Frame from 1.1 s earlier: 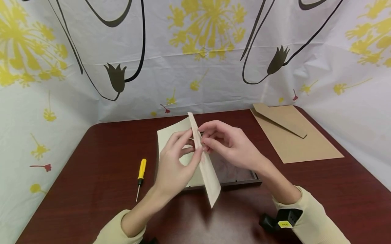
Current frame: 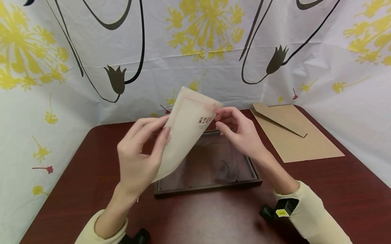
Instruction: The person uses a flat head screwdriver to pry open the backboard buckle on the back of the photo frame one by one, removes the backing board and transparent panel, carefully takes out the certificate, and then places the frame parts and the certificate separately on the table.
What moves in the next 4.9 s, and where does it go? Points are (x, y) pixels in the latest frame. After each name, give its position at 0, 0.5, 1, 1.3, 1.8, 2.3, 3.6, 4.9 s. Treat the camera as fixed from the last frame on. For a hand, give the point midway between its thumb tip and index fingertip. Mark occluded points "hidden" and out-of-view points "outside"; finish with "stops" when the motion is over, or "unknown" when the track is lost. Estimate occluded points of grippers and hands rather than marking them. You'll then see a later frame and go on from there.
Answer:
cream paper certificate: (182, 132) (179, 125) (183, 119) (188, 117) (193, 121) (199, 139) (201, 155) (209, 130)
dark brown photo frame: (206, 161) (206, 161) (206, 161) (206, 161) (206, 161) (206, 161) (207, 186) (207, 182)
transparent plastic panel: (206, 161) (206, 161) (206, 161) (206, 161) (206, 161) (206, 161) (207, 189) (207, 182)
left hand: (173, 123) (152, 118) (128, 104) (135, 101) (153, 120) (164, 136) (167, 150) (172, 134)
right hand: (219, 120) (227, 115) (232, 120) (238, 116) (241, 114) (239, 126) (240, 141) (252, 122)

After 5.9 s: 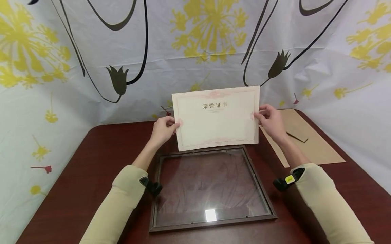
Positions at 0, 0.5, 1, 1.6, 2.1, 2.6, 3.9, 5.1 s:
cream paper certificate: (216, 119) (217, 123) (215, 130) (218, 132) stops
left hand: (182, 124) (183, 132) (184, 141) (187, 141) (180, 138) (171, 139) (163, 163) (161, 153)
right hand: (259, 112) (257, 121) (256, 131) (260, 134) (261, 134) (256, 137) (247, 154) (247, 155)

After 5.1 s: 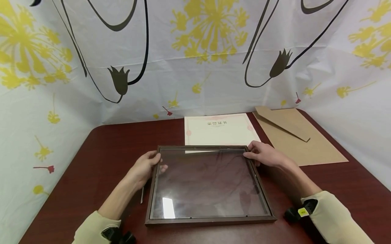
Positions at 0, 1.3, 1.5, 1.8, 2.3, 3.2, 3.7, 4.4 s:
transparent plastic panel: (207, 182) (206, 183) (206, 184) (206, 184) (206, 183) (201, 182) (194, 177) (183, 155)
left hand: (162, 153) (164, 159) (165, 161) (165, 162) (165, 158) (166, 164) (160, 159) (145, 137)

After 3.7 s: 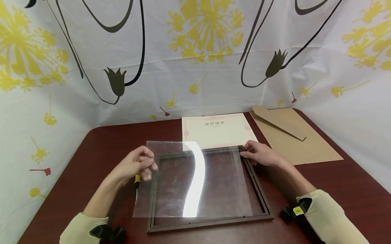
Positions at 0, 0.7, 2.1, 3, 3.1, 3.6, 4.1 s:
transparent plastic panel: (191, 178) (180, 156) (138, 130) (140, 136) (140, 137) (139, 140) (140, 141)
left hand: (157, 159) (142, 138) (93, 113) (102, 123) (103, 124) (112, 131) (115, 136)

